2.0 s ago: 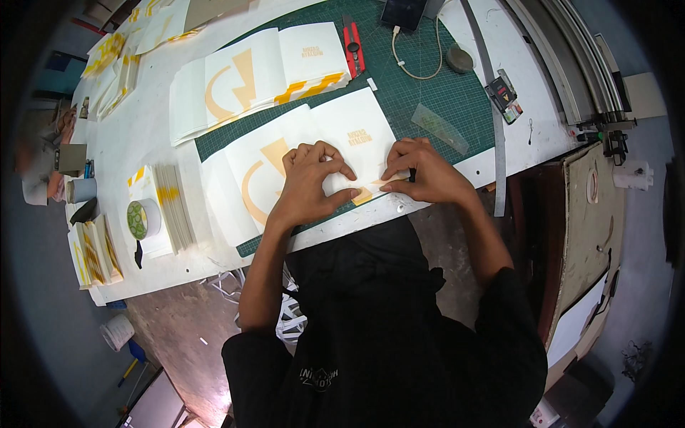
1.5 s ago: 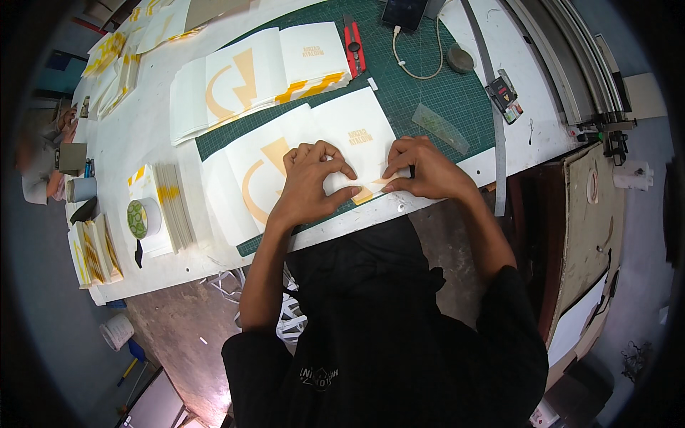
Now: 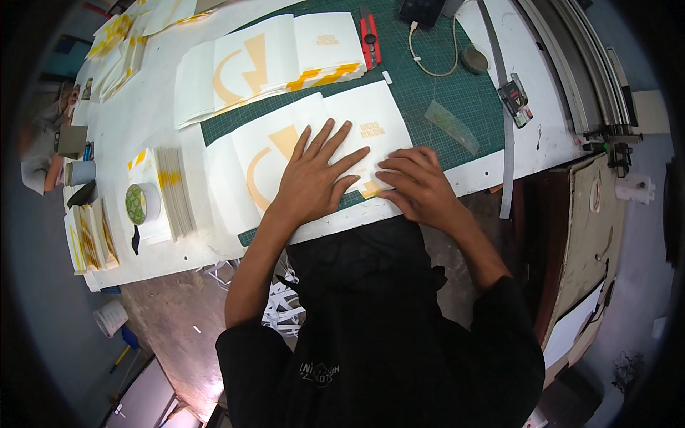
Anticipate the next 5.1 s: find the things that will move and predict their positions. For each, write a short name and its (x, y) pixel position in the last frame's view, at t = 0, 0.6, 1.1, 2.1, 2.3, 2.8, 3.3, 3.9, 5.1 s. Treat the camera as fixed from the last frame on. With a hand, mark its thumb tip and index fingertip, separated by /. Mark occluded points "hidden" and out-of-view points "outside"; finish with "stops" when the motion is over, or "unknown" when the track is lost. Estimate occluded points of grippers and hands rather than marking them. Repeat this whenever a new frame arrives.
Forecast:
left hand: (352, 177)/(366, 151) (354, 174)/(368, 146) (354, 174)/(367, 145) (352, 175)/(365, 146) (354, 176)/(363, 150) (361, 190)/(355, 174) (359, 184)/(356, 177) (352, 167)/(354, 162) (382, 214)/(366, 180)
right hand: (385, 194)/(381, 177) (393, 182)/(392, 165) (403, 184)/(418, 161) (401, 179)/(410, 154) (398, 169)/(406, 152) (391, 160)/(401, 149) (398, 164)/(406, 147) (378, 173)/(383, 169) (392, 164)/(406, 158)

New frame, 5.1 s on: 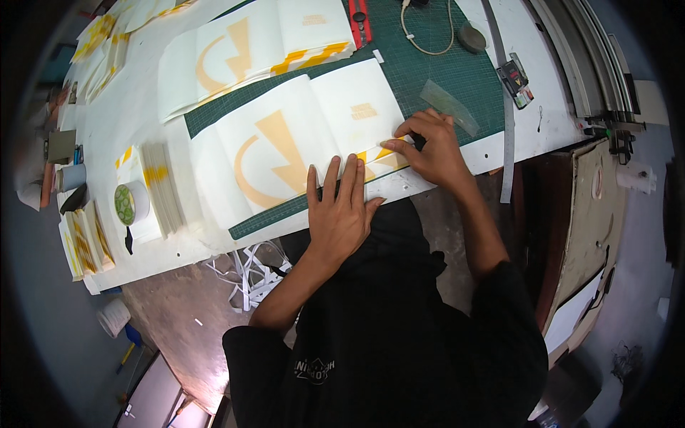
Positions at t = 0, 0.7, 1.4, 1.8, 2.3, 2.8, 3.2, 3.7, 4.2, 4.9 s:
white paper sheet with yellow print: (295, 140) (297, 139) (299, 141) (297, 140) (295, 140) (301, 137) (261, 119) (199, 107) outside (239, 42)
left hand: (377, 200)/(359, 164) (383, 195)/(369, 160) (378, 154)/(358, 143) (373, 153)/(351, 138) (372, 146)/(349, 136) (378, 164)/(366, 151) (291, 119)/(281, 92) (157, 100)/(155, 93) outside (313, 53)/(308, 47)
right hand: (386, 148)/(400, 141) (384, 147)/(401, 140) (404, 139)/(415, 139) (390, 157)/(395, 158) (348, 176)/(355, 180) (441, 139)/(448, 145) (433, 134)/(440, 140) (432, 134)/(440, 140) (427, 130)/(432, 138) (425, 127)/(431, 137)

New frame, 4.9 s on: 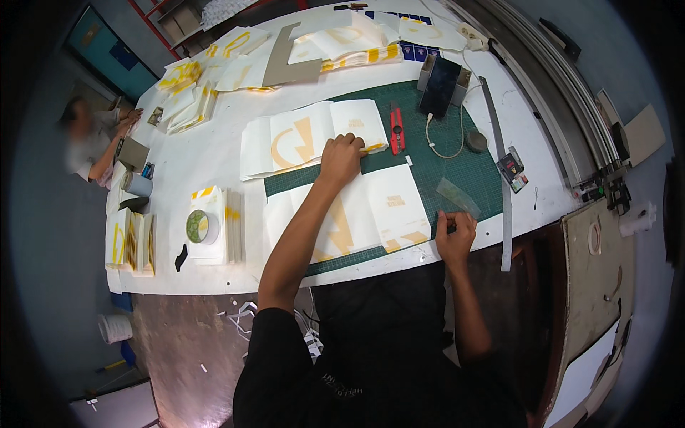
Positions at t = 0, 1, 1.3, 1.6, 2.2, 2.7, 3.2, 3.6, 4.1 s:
left hand: (363, 154)/(360, 149) (380, 229)/(377, 207) (381, 231)/(379, 208) (380, 231)/(378, 207) (381, 230)/(381, 206) (378, 253)/(380, 232) (394, 266)/(387, 241) stops
right hand: (441, 214)/(445, 221) (427, 233)/(433, 227) (416, 242)/(430, 229) (416, 244)/(430, 228) (400, 246)/(398, 241) (393, 237)/(398, 231) (393, 237)/(401, 229) (406, 231)/(417, 223) (405, 225)/(416, 226)

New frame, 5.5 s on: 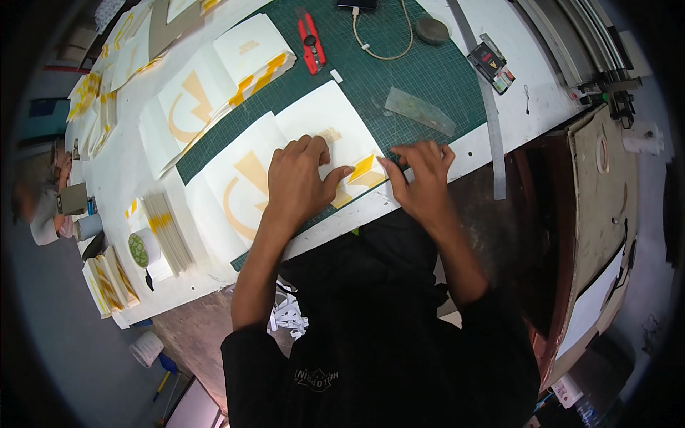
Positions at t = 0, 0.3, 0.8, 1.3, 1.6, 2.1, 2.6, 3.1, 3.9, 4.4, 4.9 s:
white paper sheet with yellow print: (280, 171) (281, 169) (283, 169) (181, 144) (91, 108) (212, 88) stops
left hand: (346, 171)/(322, 164) (349, 171)/(319, 151) (354, 171)/(333, 154) (141, 155)/(140, 150) (108, 54)/(102, 57) (277, 72)/(266, 64) (327, 175)/(317, 157) (328, 174)/(318, 156) (329, 178)/(320, 158) (321, 177)/(315, 153) (321, 180)/(325, 164)
right hand: (383, 163)/(393, 152) (363, 180)/(373, 170) (412, 153)/(428, 149) (415, 143)/(427, 140) (413, 142)/(424, 141) (408, 148)/(418, 145) (370, 175)/(387, 156) (370, 170)/(386, 157) (373, 168)/(385, 157) (361, 184)/(364, 166) (370, 184)/(361, 175)

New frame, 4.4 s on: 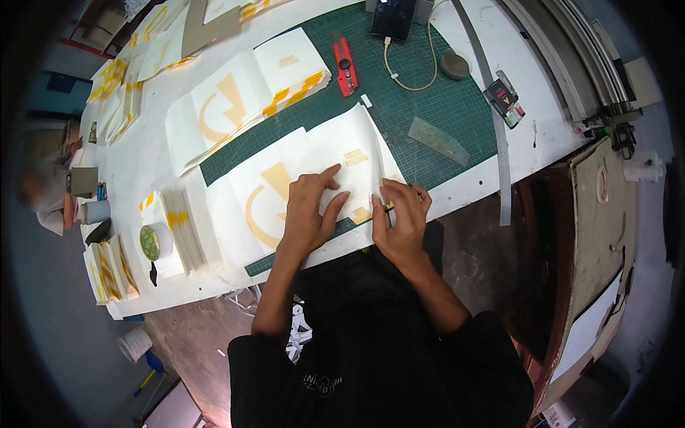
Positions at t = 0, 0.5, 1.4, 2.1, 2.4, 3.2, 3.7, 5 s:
white paper sheet with yellow print: (303, 184) (303, 183) (300, 187) (299, 186) (302, 184) (299, 185) (301, 186) (246, 150)
left hand: (342, 194)/(339, 171) (342, 197)/(348, 182) (362, 239)/(355, 207) (369, 241)/(353, 208) (367, 237)/(352, 208) (360, 207)/(347, 205) (365, 196)/(345, 187) (239, 159)/(233, 159)
right hand: (379, 203)/(384, 187) (387, 204)/(381, 196) (362, 198)/(368, 191) (363, 199)/(372, 190) (379, 188)/(389, 180) (376, 182)/(389, 178) (404, 172)/(416, 171) (436, 168)/(443, 171)

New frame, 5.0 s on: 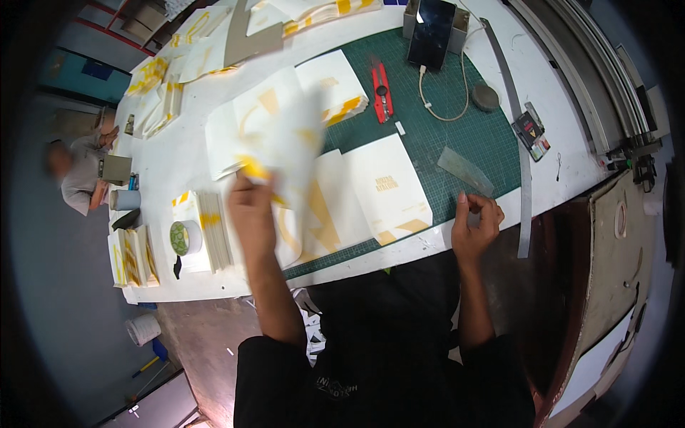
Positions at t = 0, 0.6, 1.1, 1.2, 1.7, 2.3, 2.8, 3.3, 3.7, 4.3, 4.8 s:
white paper sheet with yellow print: (284, 166) (257, 85) (285, 114) stops
left hand: (277, 175)/(272, 175) (326, 85)/(320, 86) (361, 196)/(355, 175) (367, 214)/(362, 191) (374, 217)/(371, 194) (375, 217)/(371, 193) (375, 219)/(375, 199) (392, 256)/(386, 226) stops
right hand: (461, 197)/(468, 200) (455, 198)/(460, 201) (415, 224)/(431, 209) (415, 223)/(432, 209) (416, 219)/(431, 209) (420, 231)/(420, 210) (399, 229)/(402, 224) (393, 220)/(400, 213) (392, 219)/(403, 218) (400, 215)/(412, 209) (395, 213)/(411, 207)

